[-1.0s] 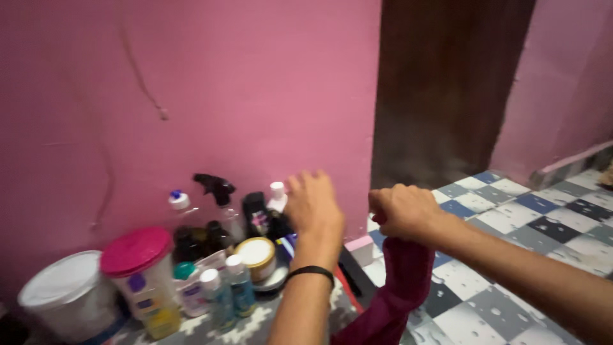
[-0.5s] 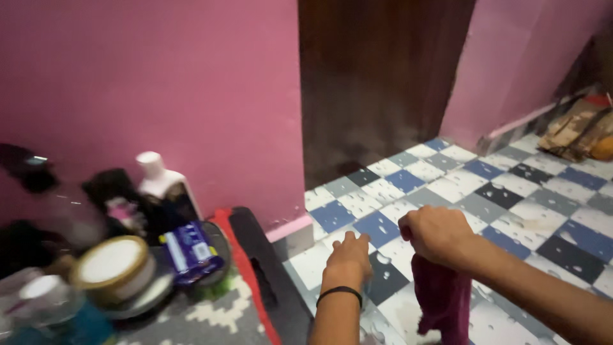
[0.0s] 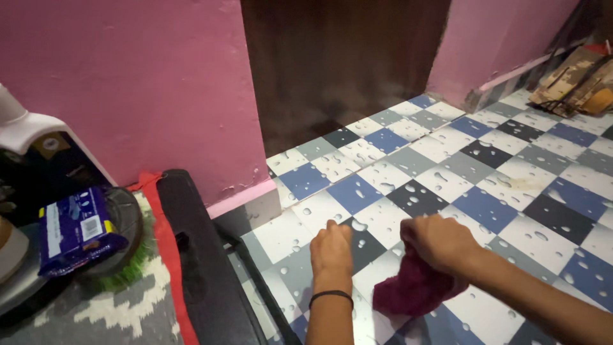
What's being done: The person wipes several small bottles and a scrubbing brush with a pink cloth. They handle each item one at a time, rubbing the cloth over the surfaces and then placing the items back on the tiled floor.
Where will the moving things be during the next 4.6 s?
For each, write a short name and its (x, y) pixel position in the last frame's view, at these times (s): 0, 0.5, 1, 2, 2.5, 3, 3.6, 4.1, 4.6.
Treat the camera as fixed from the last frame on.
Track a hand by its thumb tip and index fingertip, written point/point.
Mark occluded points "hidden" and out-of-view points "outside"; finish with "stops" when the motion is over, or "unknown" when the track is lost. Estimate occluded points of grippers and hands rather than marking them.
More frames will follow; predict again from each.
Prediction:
dark pink cloth: (414, 286) (483, 156) hidden hidden hidden hidden hidden hidden hidden
left hand: (339, 240)/(340, 235) (402, 72)/(370, 39) unknown
right hand: (411, 238)/(410, 239) (437, 10)/outside unknown

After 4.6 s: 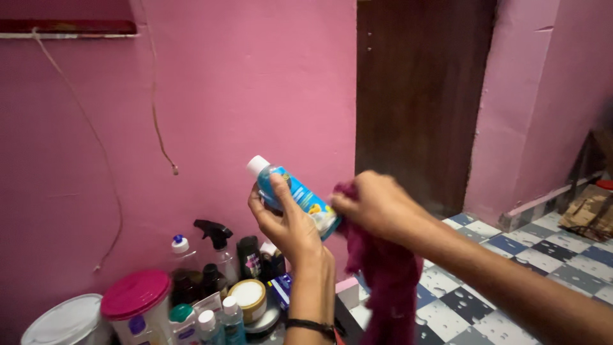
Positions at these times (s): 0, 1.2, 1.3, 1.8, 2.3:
dark pink cloth: (385, 273) (285, 242) (284, 255) (315, 300) (313, 316)
small blue cleaner bottle with white cap: (295, 198) (224, 197) (219, 203) (175, 278) (193, 334)
left hand: (273, 178)/(270, 179) (221, 189)/(199, 213) (218, 191)/(188, 214) (191, 272)/(156, 253) (192, 324)/(187, 308)
right hand: (331, 198)/(343, 207) (245, 174)/(275, 153) (245, 184)/(272, 160) (269, 260)/(274, 241) (267, 299)/(264, 278)

